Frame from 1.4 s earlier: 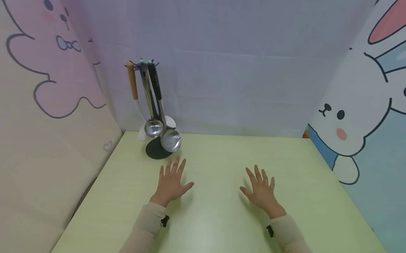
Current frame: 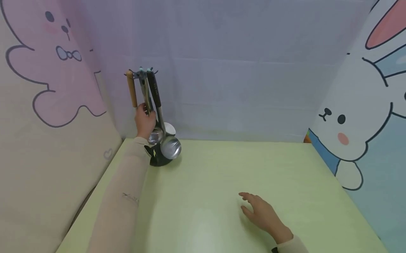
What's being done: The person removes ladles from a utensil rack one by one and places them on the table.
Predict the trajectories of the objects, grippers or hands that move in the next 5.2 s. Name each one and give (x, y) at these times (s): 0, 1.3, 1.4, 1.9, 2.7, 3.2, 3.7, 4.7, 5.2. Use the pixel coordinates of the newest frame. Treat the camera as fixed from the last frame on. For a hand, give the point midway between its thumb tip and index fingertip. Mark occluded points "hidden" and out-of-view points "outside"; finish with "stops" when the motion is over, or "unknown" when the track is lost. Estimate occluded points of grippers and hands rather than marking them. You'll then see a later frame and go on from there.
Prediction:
black utensil rack: (154, 119) (153, 120) (153, 120) (154, 122) (165, 138) (170, 151) (169, 156) stops
large steel ladle with black handle: (162, 117) (160, 118) (160, 118) (166, 119) (180, 141) (182, 158) (182, 163) (178, 163) (178, 163)
white ladle with gray handle: (164, 119) (164, 120) (164, 120) (167, 121) (183, 132) (188, 145) (188, 150) (184, 151) (184, 151)
left hand: (148, 107) (149, 107) (149, 107) (153, 109) (167, 128) (171, 146) (172, 152) (169, 154) (169, 154)
right hand: (240, 202) (241, 206) (240, 206) (242, 209) (242, 209) (242, 211) (240, 210) (231, 197) (199, 176)

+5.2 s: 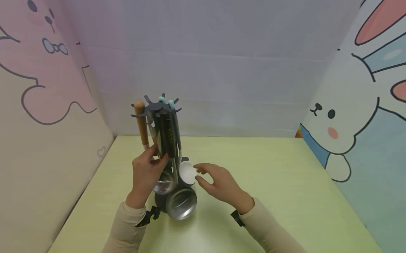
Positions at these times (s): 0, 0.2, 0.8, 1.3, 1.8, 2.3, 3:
large steel ladle with black handle: (173, 160) (173, 160) (174, 160) (174, 159) (178, 159) (199, 154) (250, 139)
right hand: (195, 173) (182, 173) (173, 181) (175, 181) (178, 180) (196, 173) (244, 154)

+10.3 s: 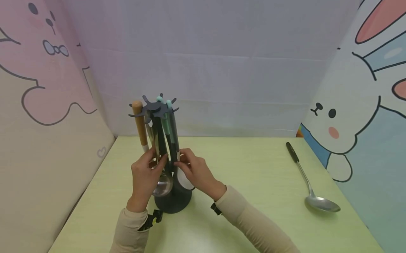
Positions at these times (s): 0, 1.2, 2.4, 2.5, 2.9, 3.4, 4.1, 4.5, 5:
white ladle with gray handle: (178, 148) (182, 148) (189, 146) (190, 146) (193, 145) (199, 142) (224, 135) (240, 136) (256, 140)
right hand: (175, 160) (180, 158) (188, 156) (189, 156) (193, 154) (198, 152) (222, 143) (237, 142) (254, 145)

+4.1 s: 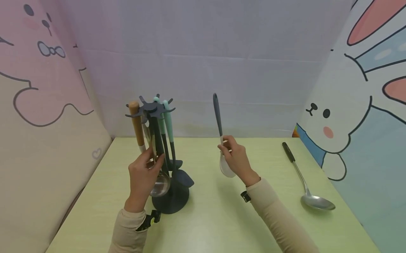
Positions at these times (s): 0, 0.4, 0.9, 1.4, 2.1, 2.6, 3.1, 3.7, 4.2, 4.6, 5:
white ladle with gray handle: (221, 136) (237, 136) (253, 140) (262, 144) (273, 154) (276, 161) (274, 164) (273, 168) stops
right hand: (219, 143) (234, 142) (250, 144) (260, 149) (272, 159) (276, 165) (275, 169) (274, 172) (275, 174) stops

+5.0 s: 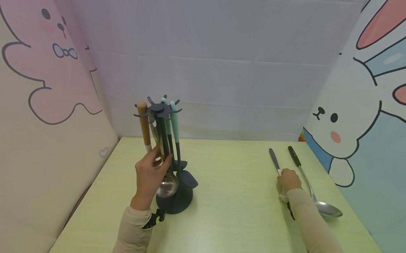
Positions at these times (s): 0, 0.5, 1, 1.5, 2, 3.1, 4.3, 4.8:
dark ladle with mint handle: (178, 145) (178, 145) (178, 145) (182, 147) (183, 149) (183, 149) (188, 147) (193, 144)
right hand: (281, 179) (279, 179) (263, 160) (220, 152) (192, 157) (181, 158) (185, 155) (191, 152)

